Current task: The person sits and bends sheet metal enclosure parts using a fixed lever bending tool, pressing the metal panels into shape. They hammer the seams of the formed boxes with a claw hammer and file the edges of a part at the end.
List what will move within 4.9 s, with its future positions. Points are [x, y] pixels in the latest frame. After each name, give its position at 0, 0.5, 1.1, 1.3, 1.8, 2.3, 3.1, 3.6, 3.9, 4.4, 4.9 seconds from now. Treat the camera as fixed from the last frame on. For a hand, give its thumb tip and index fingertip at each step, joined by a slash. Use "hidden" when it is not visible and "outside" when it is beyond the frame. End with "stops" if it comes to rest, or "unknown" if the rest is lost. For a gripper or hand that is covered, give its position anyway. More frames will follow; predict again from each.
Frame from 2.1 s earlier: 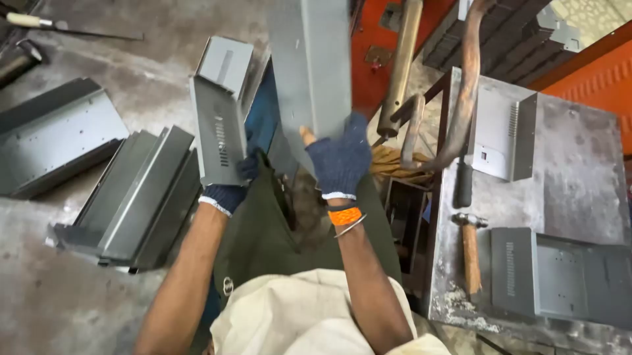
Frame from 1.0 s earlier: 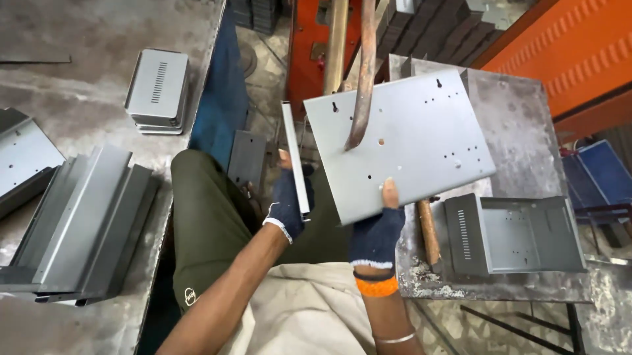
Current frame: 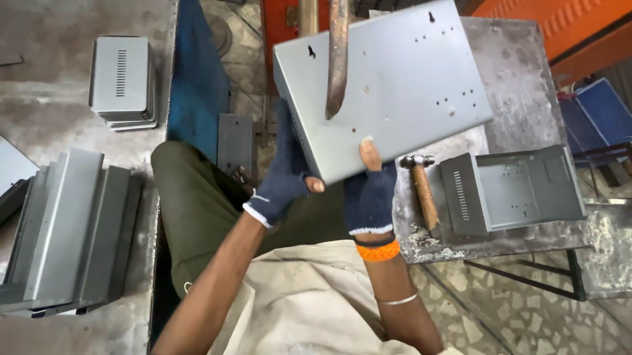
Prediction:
grey sheet metal enclosure body: [385, 87] [386, 55] [389, 56] [388, 52] [371, 87] [391, 74] [391, 72] [390, 57] [380, 57] [364, 51] [346, 44]
vented metal end panel: [296, 120] [294, 80] [300, 79] [297, 78] [321, 167] [358, 154] [353, 155] [371, 143] [373, 147] [343, 144] [328, 136]
left hand: [332, 192]/[284, 103] [326, 151]/[285, 67] [326, 152]/[282, 69] [326, 147]/[278, 69] [276, 123]/[277, 88] [310, 112]/[322, 80] [302, 111]/[317, 96] [319, 113]/[327, 91] [324, 138]/[318, 100] [296, 126]/[284, 91] [279, 126]/[260, 90]
right hand: [364, 147]/[368, 133] [367, 107]/[359, 103] [368, 105]/[372, 102] [366, 102]/[371, 100] [392, 135]/[399, 122] [432, 115]/[425, 105] [428, 117]/[426, 109] [433, 94]/[433, 81] [424, 90]/[422, 85] [402, 95]/[399, 84] [391, 82]/[389, 69]

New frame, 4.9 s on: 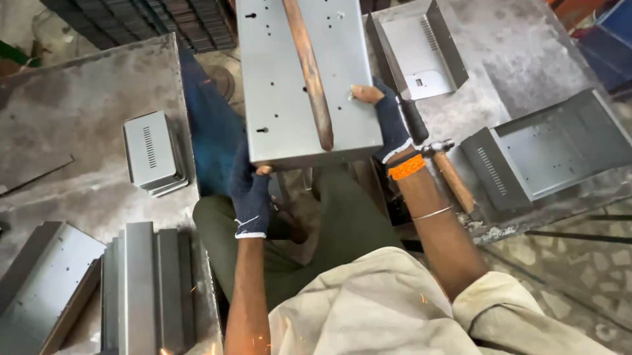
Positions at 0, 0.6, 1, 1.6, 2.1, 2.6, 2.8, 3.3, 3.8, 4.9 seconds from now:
grey sheet metal enclosure body: [308, 74] [288, 68] [336, 95] [364, 110] [369, 116] [372, 118] [375, 118] [367, 105] [381, 105] [207, 146]
vented metal end panel: [318, 160] [289, 154] [311, 166] [286, 151] [286, 157] [289, 163] [290, 159] [289, 152] [307, 158] [311, 163]
left hand: [271, 165]/[244, 139] [249, 151]/[228, 133] [288, 139]/[259, 135] [299, 151]/[270, 109] [300, 169]/[271, 122] [300, 174]/[273, 130] [302, 173]/[276, 122] [282, 136]/[278, 109] [270, 147]/[298, 149] [269, 134]/[262, 132]
right hand: [362, 93]/[359, 80] [355, 87]/[339, 88] [366, 120]/[369, 110] [318, 99]/[342, 111] [323, 112]/[337, 112] [326, 121]/[339, 122] [329, 110]/[343, 114] [323, 104]/[332, 101] [339, 114]/[355, 111] [301, 186]/[301, 123]

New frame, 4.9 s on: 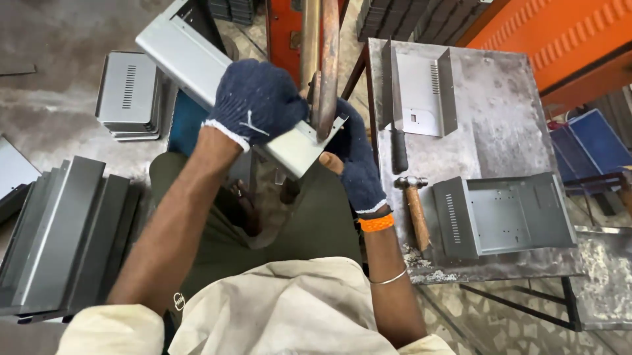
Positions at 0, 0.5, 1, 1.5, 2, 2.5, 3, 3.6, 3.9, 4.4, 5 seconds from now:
grey sheet metal enclosure body: [232, 91] [231, 89] [231, 92] [232, 91] [236, 93] [239, 96] [237, 98] [247, 88] [249, 83] [252, 100] [246, 171]
vented metal end panel: [326, 143] [333, 132] [336, 131] [335, 133] [335, 136] [336, 136] [336, 137] [342, 123] [344, 120] [340, 134] [333, 168]
wooden-handled ball-peen hammer: [416, 212] [416, 212] [416, 212] [416, 212] [416, 212] [416, 212] [416, 212] [416, 212] [416, 212] [416, 212] [417, 194]
left hand: [293, 102]/[285, 99] [296, 89]/[284, 88] [298, 87]/[282, 94] [300, 93]/[284, 92] [305, 95]/[290, 92] [301, 98]/[293, 93] [303, 98]/[290, 103] [311, 85]/[298, 81] [319, 79]/[303, 82] [313, 101]/[299, 102] [295, 145]/[284, 166]
right hand: [317, 158]/[331, 102] [321, 145]/[336, 106] [327, 143]/[338, 107] [314, 149]/[340, 106] [327, 156]/[341, 112] [324, 154]/[342, 112] [325, 149]/[339, 113] [375, 105]/[346, 99] [383, 103]/[349, 97] [367, 124]/[348, 109] [409, 197]/[413, 191]

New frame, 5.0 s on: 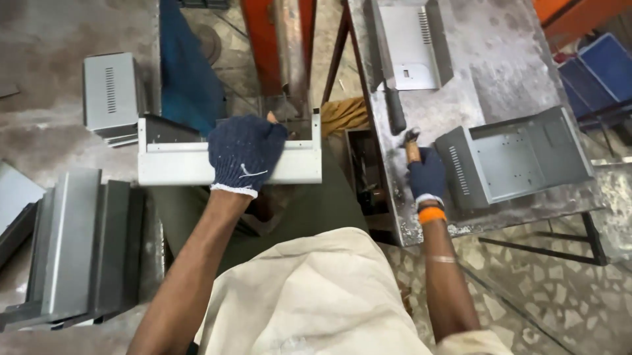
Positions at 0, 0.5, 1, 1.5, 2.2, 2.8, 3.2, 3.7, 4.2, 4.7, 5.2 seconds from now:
grey sheet metal enclosure body: [229, 160] [244, 159] [218, 131] [211, 85] [228, 126] [511, 139] [529, 150] [534, 147] [505, 131] stops
vented metal end panel: [317, 143] [333, 142] [307, 143] [297, 96] [326, 134] [598, 209] [574, 204] [584, 199] [546, 205] stops
wooden-handled ball-peen hammer: [415, 158] [372, 210] [407, 173] [413, 174] stops
grey sheet metal enclosure body: [69, 245] [69, 245] [69, 245] [69, 245] [69, 245] [69, 245] [69, 245] [69, 245] [69, 245] [22, 242] [33, 73]
left hand: [274, 125]/[267, 149] [272, 130]/[264, 151] [268, 103]/[259, 124] [267, 69]/[256, 71] [286, 100]/[271, 113] [483, 205]/[504, 173] [438, 190]/[435, 187] [414, 190]/[410, 191] [227, 159]/[241, 138] [70, 226]/[23, 197] [123, 106]/[79, 43]
right hand: [407, 162]/[411, 155] [365, 194]/[366, 207] [397, 165]/[396, 149] [316, 129]/[305, 69] [339, 114]/[331, 91] outside/[617, 189] [554, 186]/[550, 205] [564, 186]/[566, 196] [300, 161]/[300, 162] [140, 187]/[121, 160] [157, 122]/[146, 48]

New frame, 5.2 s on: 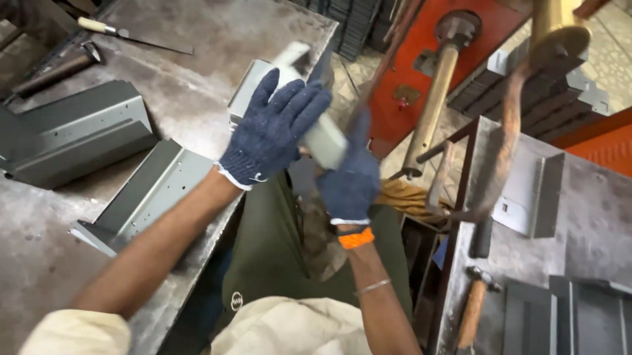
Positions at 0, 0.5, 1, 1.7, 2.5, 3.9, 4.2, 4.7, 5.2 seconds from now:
grey sheet metal enclosure body: [311, 118] [353, 119] [351, 133] outside [571, 259] [591, 231] [580, 215] [593, 209] [591, 228]
vented metal end panel: [249, 89] [265, 90] [259, 71] [276, 146] [356, 176] [403, 172] [404, 163] [409, 165] [395, 193]
left hand: [322, 150]/[327, 92] [280, 107]/[270, 81] [201, 59]/[233, 49] [268, 165]/[300, 160] [394, 210]/[391, 192] [444, 271]/[424, 178] [444, 247]/[418, 167] [446, 254]/[421, 169] [391, 179]/[405, 163]
right hand: [322, 165]/[361, 113] [346, 170]/[376, 154] [345, 173]/[375, 163] [388, 193]/[474, 189] [513, 263]/[508, 256] [500, 241]/[500, 231] [499, 222]/[498, 219] [484, 241]/[486, 230] [514, 242]/[523, 232]

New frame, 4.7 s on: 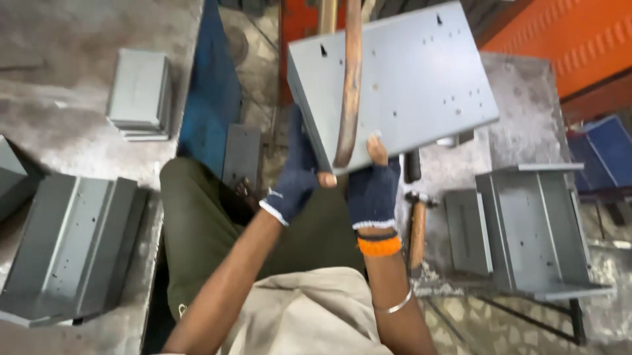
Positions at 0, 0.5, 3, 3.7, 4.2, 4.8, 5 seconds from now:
grey sheet metal enclosure body: [395, 87] [390, 99] [388, 87] [351, 82] [325, 70] [346, 171] [349, 169]
vented metal end panel: [307, 110] [308, 147] [368, 169] [325, 161] [298, 152] [307, 170] [309, 154]
left hand: [335, 182]/[292, 108] [267, 129]/[276, 108] [326, 156]/[309, 120] [279, 149]/[267, 121] [252, 141]/[245, 123] [329, 139]/[298, 118] [333, 127]/[316, 101]
right hand: [364, 157]/[362, 145] [381, 147]/[393, 135] [435, 128]/[427, 119] [393, 123]/[387, 115] [366, 118]/[370, 98] [382, 149]/[394, 128] [352, 114]/[362, 136]

